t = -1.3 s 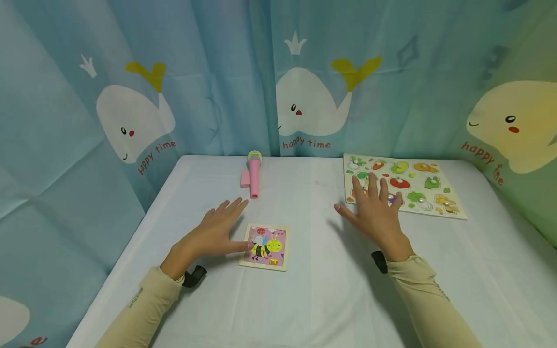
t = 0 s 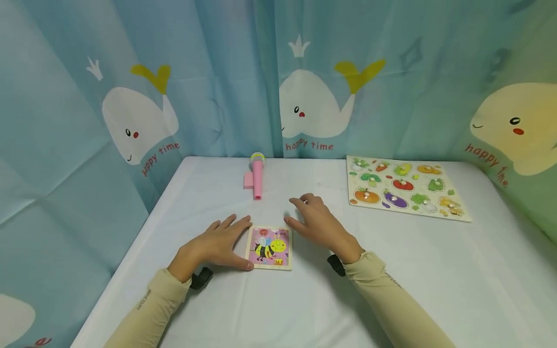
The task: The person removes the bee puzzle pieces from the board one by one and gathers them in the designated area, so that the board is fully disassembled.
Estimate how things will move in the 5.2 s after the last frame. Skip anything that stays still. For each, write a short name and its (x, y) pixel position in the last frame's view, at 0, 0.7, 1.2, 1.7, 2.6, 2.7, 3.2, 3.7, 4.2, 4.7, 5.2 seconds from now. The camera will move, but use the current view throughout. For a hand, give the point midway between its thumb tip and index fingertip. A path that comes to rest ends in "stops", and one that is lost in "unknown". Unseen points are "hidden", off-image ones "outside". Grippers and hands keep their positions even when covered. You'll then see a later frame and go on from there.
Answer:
right hand: (299, 212) (269, 240) (269, 241) (267, 240) (269, 239) (268, 238) (266, 235) (268, 233) (268, 233) (267, 231) (273, 226)

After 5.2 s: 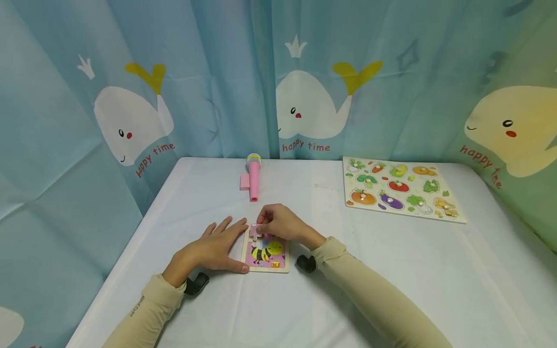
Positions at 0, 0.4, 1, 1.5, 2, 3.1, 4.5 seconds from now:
pink corner jigsaw piece: (255, 231) (265, 228) (283, 220) (303, 214) (321, 212) (354, 216) hidden
right hand: (269, 228) (279, 224) (297, 217) (317, 211) (334, 208) (366, 211) (339, 211)

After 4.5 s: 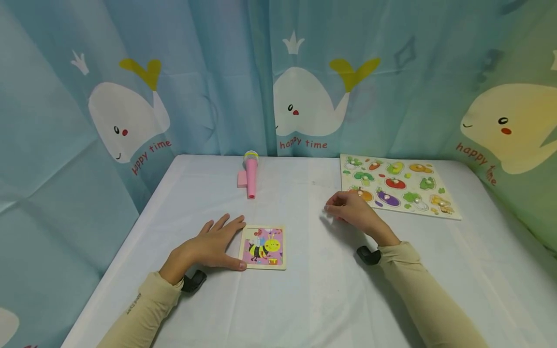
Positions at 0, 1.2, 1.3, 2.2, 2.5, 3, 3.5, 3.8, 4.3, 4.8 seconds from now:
pink jigsaw piece with red flower: (264, 233) (264, 233) (264, 233) (263, 233) (263, 233) (262, 232) (262, 230) (262, 230) (274, 228) (292, 224)
right hand: (337, 209) (275, 228) (273, 229) (271, 237) (270, 238) (269, 238) (274, 230) (276, 229) (288, 225) (308, 222)

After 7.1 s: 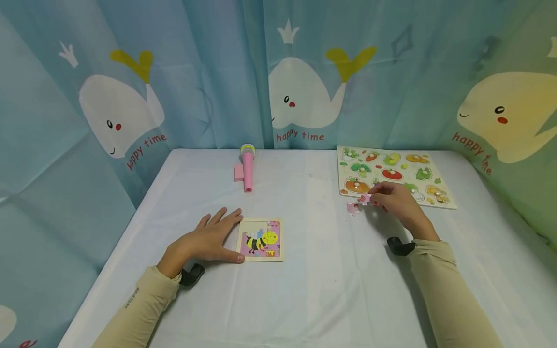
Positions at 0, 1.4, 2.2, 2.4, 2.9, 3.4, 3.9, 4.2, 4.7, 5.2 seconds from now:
pink jigsaw piece with red flower: (366, 199) (365, 207) (370, 209) stops
right hand: (380, 195) (373, 201) (336, 208) (327, 209) (308, 213) (290, 225) (282, 231) (282, 233) (284, 232) (282, 222)

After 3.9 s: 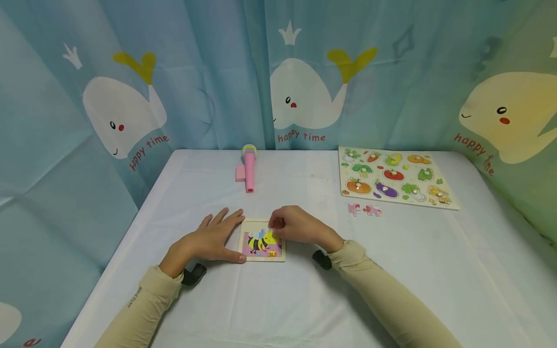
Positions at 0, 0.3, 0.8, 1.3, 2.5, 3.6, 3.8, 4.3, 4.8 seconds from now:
pink jigsaw piece with yellow tab: (276, 227) (275, 227) (275, 226) (273, 225) (289, 217) (329, 207) (337, 205) (358, 200) (374, 199)
right hand: (283, 232) (283, 233) (285, 232) (284, 223) (302, 214) (342, 204) (349, 201) (371, 196) (386, 192)

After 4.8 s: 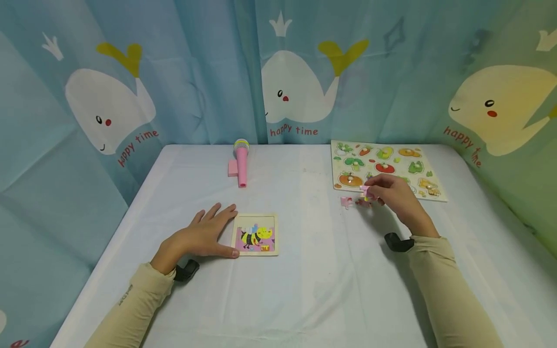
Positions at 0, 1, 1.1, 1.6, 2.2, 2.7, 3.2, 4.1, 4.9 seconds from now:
pink jigsaw piece with yellow tab: (366, 192) (383, 203) stops
right hand: (377, 186) (395, 197) (394, 198) (395, 197) (383, 185) (359, 189) (322, 206) (270, 225) (257, 232)

